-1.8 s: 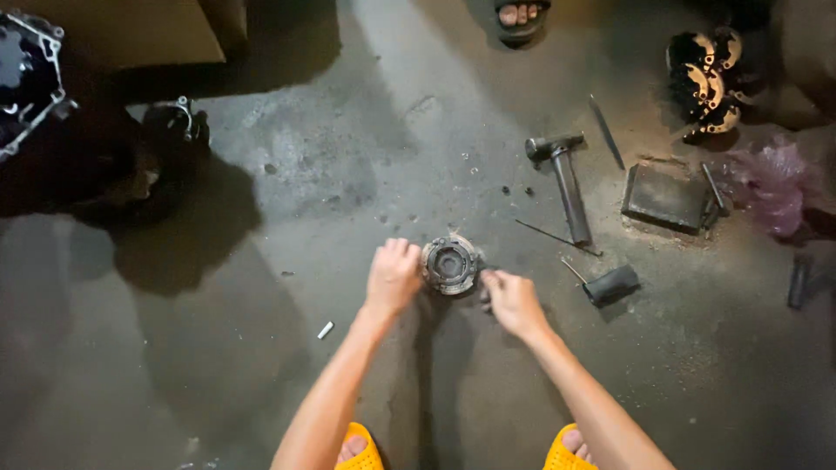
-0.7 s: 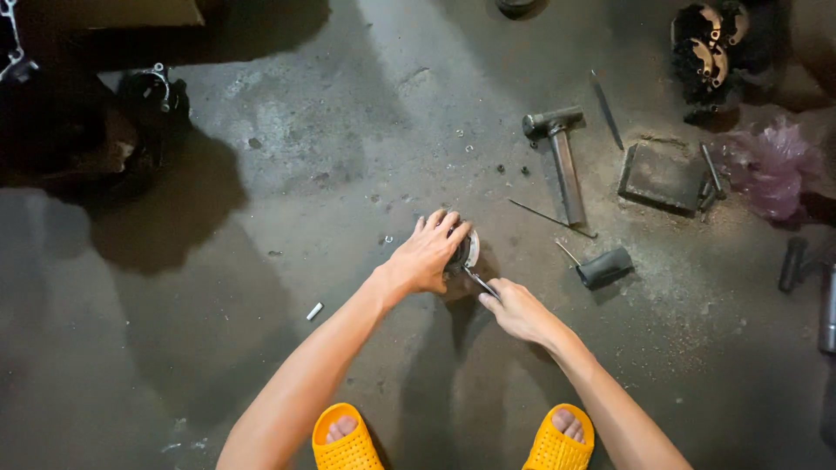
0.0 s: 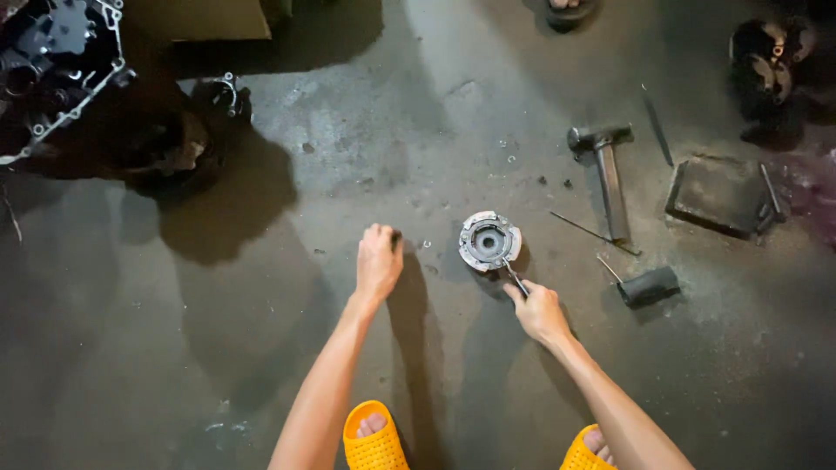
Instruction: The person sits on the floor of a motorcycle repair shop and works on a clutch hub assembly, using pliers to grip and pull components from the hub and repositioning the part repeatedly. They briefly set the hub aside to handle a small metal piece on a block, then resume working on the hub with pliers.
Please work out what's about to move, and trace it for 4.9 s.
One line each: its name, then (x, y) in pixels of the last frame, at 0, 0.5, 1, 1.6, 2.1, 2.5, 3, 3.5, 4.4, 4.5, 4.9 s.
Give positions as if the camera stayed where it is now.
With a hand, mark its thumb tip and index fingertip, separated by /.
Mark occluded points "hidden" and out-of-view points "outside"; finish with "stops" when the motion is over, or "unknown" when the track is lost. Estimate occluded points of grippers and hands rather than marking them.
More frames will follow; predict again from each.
metal pliers: (517, 279) (514, 281) (508, 280) (506, 280) (505, 282) (514, 297) (515, 289) (517, 281) (519, 288) (516, 285) (511, 272)
left hand: (404, 244)/(397, 240) (430, 253)/(423, 245) (486, 259)/(489, 256) (485, 260)/(480, 259) (487, 273)/(483, 260) (476, 278)/(480, 255) (473, 273)/(482, 269) (472, 274)/(482, 270) (472, 275)/(482, 271) (473, 274)/(482, 270) (466, 264)/(474, 255)
right hand: (507, 290)/(517, 302) (503, 288)/(511, 307) (506, 290)/(512, 305) (504, 293)/(508, 305) (501, 292)/(507, 310) (512, 283)/(512, 290) (512, 275)/(515, 293) (503, 286)/(515, 293) (507, 274)/(520, 294) (506, 273)/(521, 294) (515, 273)/(523, 279)

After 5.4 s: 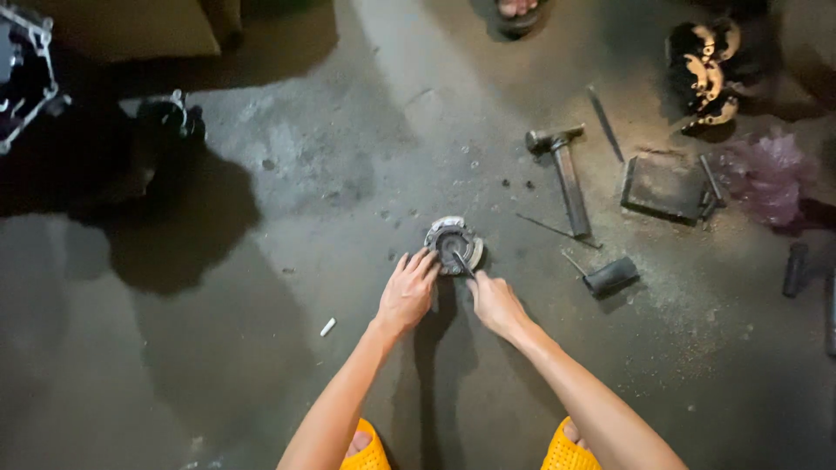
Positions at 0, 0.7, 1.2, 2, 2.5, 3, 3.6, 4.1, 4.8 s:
metal pliers: (465, 266) (477, 171) (452, 218) (455, 268) (454, 258) (485, 270) (491, 264) (484, 260) (481, 265)
small metal retaining clip: hidden hidden hidden (438, 248) (444, 250) (449, 258) (456, 268) stops
left hand: (427, 282)/(439, 263) (433, 268)/(426, 218) (438, 240)/(443, 233) (438, 252)/(433, 246) (442, 254)/(442, 251) (465, 285)/(467, 293) (445, 270)/(445, 275) stops
right hand: (475, 281)/(476, 280) (472, 184)/(483, 182) (445, 238)/(449, 228) (461, 271)/(462, 297) (457, 264)/(465, 296) (483, 254)/(478, 290) (472, 269)/(476, 285) (464, 271)/(467, 277) (464, 263)/(472, 289)

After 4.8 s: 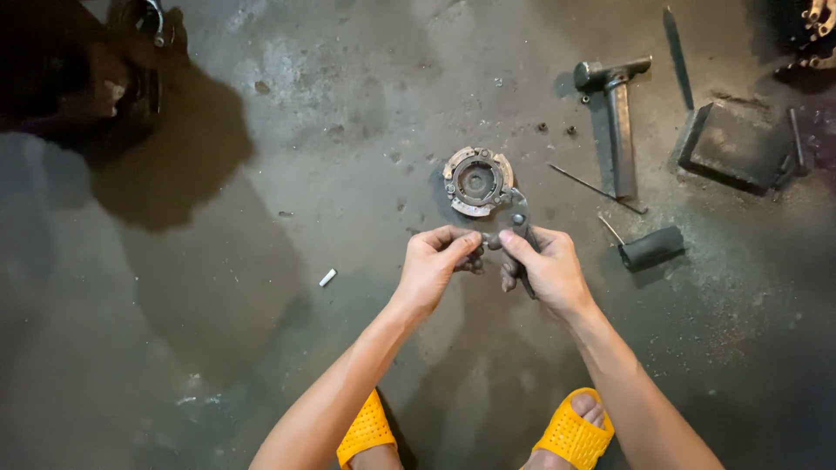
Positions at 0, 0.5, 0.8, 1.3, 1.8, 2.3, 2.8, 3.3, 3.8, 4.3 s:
round metal clutch hub: (477, 181) (477, 181) (477, 181) (493, 202) (489, 198) (494, 187) (492, 190) (489, 191) (489, 194) (489, 200)
metal pliers: (521, 235) (575, 218) (555, 234) (515, 251) (511, 246) (519, 235) (516, 238) (506, 240) (505, 242) (517, 276)
left hand: (476, 237)/(478, 243) (440, 230)/(432, 230) (472, 219)/(452, 182) (484, 246)/(500, 167) (478, 242)/(497, 167) (429, 209)/(422, 189) (436, 232)/(428, 225) (486, 217)/(477, 215) (485, 220)/(481, 217) (484, 232)/(488, 223)
right hand: (501, 231)/(507, 262) (549, 217)/(549, 221) (548, 245)/(543, 248) (513, 264)/(510, 262) (507, 261)/(515, 270) (508, 243)/(513, 261) (504, 246)/(512, 265) (498, 251)/(502, 263) (498, 254)/(503, 266) (510, 271)/(515, 276)

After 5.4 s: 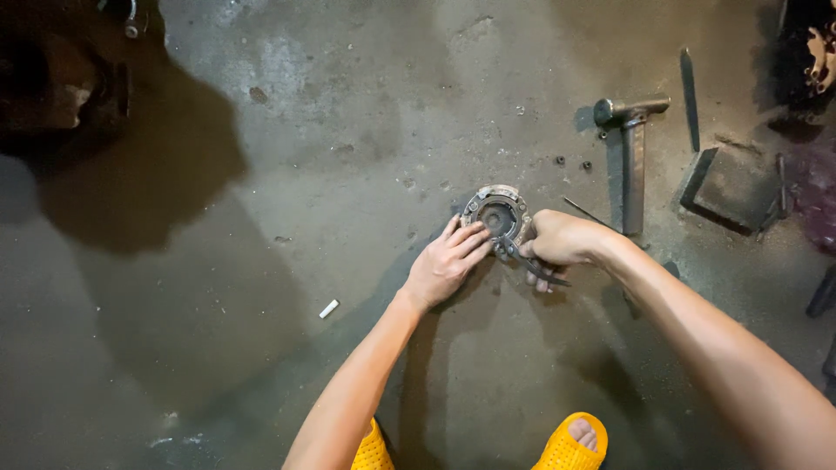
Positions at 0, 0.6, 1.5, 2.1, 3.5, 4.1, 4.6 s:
round metal clutch hub: (495, 218) (495, 222) (497, 224) (491, 223) (492, 219) (486, 208) (497, 197)
metal pliers: (530, 264) (529, 270) (529, 278) (524, 268) (493, 238) (551, 169) (485, 103)
left hand: (479, 253)/(488, 245) (477, 259)/(488, 248) (478, 262)/(490, 249) (474, 259)/(485, 249) (432, 248)/(443, 240) (472, 243)/(481, 174) (395, 245)/(391, 198)
right hand: (523, 249)/(524, 262) (512, 268)/(522, 274) (510, 269)/(520, 285) (508, 271)/(514, 278) (498, 253)/(503, 254) (550, 181)/(551, 171) (510, 111)/(500, 94)

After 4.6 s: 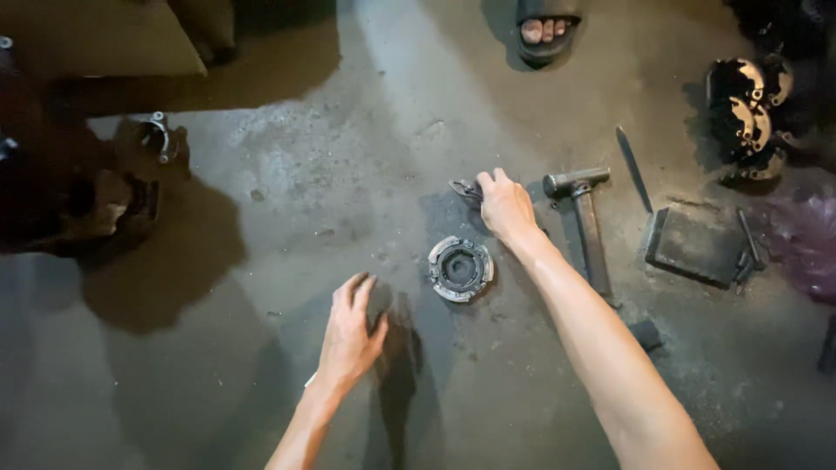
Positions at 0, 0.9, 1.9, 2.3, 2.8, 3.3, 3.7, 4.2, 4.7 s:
metal pliers: (470, 195) (535, 310) (461, 326) (461, 325) (481, 328) (493, 318) (488, 329) (521, 329) (521, 329)
steel hammer: (585, 222) (585, 222) (585, 222) (585, 222) (585, 222) (585, 222) (585, 222) (597, 181) (798, 281)
small metal retaining clip: hidden hidden (445, 299) (447, 303) (451, 303) (466, 314) hidden hidden hidden
left hand: (385, 319)/(377, 277) (428, 280)/(426, 268) (445, 306)/(444, 307) (446, 309)/(444, 313) (448, 306)/(450, 308) (461, 317)/(461, 317) (442, 317)/(438, 315) (439, 283)/(437, 277) (658, 245)/(653, 242)
right hand: (493, 199)/(482, 187) (511, 312)/(508, 300) (464, 331)/(477, 352) (466, 325)/(478, 350) (485, 317)/(474, 329) (466, 318)/(471, 326) (486, 336)/(499, 331) (578, 214)/(595, 201) (719, 300)/(736, 281)

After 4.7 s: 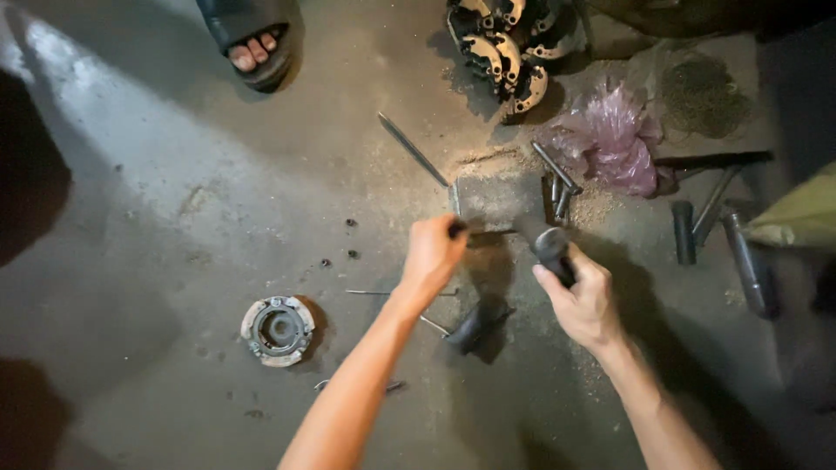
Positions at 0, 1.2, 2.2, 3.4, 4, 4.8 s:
round metal clutch hub: (278, 330) (278, 330) (278, 330) (278, 330) (278, 330) (283, 355)
metal pliers: (359, 386) (359, 386) (359, 386) (324, 359) (379, 350) (344, 366)
steel hammer: (551, 251) (499, 210) (437, 246) (380, 228) stops
left hand: (466, 236)/(464, 233) (417, 218)/(420, 214) (368, 243)/(368, 239) (213, 431)/(222, 421) (264, 386)/(257, 386) (297, 388)/(276, 312)
right hand: (530, 274)/(538, 247) (493, 227)/(493, 212) (449, 265)/(449, 225) (283, 387)/(291, 362) (369, 369)/(376, 383) (334, 393)/(355, 390)

